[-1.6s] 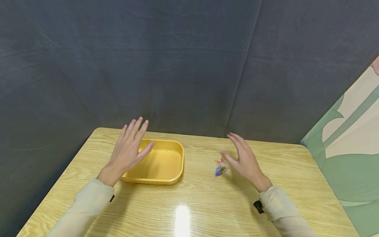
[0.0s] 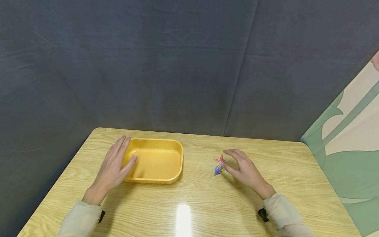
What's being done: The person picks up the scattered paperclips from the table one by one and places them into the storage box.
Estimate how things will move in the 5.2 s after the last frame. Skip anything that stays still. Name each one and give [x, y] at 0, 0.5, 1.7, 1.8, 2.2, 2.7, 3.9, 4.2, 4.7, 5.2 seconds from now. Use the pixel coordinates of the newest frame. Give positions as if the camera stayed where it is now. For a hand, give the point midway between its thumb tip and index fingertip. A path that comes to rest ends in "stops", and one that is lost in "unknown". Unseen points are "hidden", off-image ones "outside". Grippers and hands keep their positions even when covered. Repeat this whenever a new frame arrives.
left hand: [137, 146] [135, 151] [129, 155] unknown
right hand: [228, 159] [227, 163] [229, 171] [229, 172] [228, 173] [228, 173] [229, 176] [228, 175] [227, 174] [225, 173]

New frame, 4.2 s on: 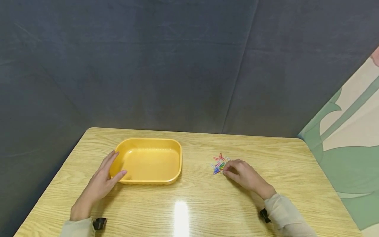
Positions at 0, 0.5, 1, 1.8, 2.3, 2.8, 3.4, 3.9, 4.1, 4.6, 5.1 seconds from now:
white paperclip: hidden hidden [219, 169] [215, 168] [212, 168] [211, 169] [206, 167] [200, 166] [197, 166] [190, 166] [186, 164]
right hand: [228, 173] [227, 172] [225, 172] [221, 170] [218, 171] [217, 171] [212, 169] [205, 167] [202, 167] [196, 166] [191, 165]

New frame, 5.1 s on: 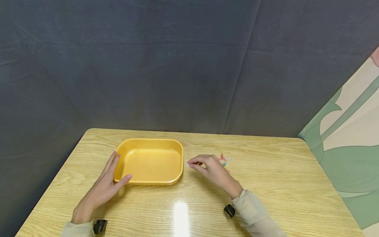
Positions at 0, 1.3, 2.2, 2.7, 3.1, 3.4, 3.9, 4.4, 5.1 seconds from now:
white paperclip: [188, 165] [172, 160] [167, 161] [165, 159] [164, 159] [163, 161] [161, 166] [160, 166] [162, 163]
right hand: [193, 166] [178, 161] [173, 161] [171, 160] [169, 160] [168, 160] [165, 165] stops

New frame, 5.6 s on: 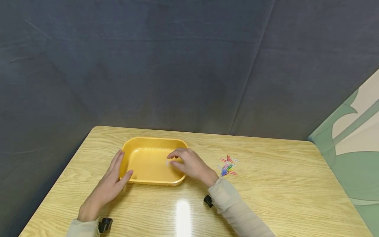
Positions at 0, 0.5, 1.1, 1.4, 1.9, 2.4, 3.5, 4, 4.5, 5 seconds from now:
right hand: [173, 160] [177, 161] [187, 164] [192, 165] [200, 165] [203, 164] [226, 164] [227, 168] [226, 174] [227, 175]

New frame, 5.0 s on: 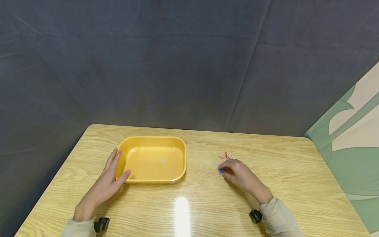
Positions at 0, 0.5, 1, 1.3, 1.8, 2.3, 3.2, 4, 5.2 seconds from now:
blue paperclip: [221, 171] [222, 172] [221, 172] [220, 170] [220, 169] [220, 168] [214, 165] [201, 160] [187, 158]
right hand: [224, 172] [225, 174] [225, 174] [226, 172] [225, 171] [225, 170] [219, 168] [206, 162] [191, 159]

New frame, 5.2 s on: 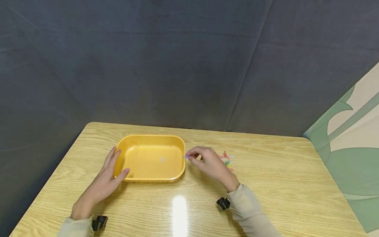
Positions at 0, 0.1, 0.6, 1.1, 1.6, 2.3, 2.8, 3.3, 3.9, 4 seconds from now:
blue paperclip: [187, 157] [185, 156] [177, 156] [171, 157] [164, 157] [160, 158] [157, 157] [158, 161] hidden hidden
right hand: [190, 158] [189, 158] [183, 157] [176, 157] [171, 157] [167, 158] [163, 157] stops

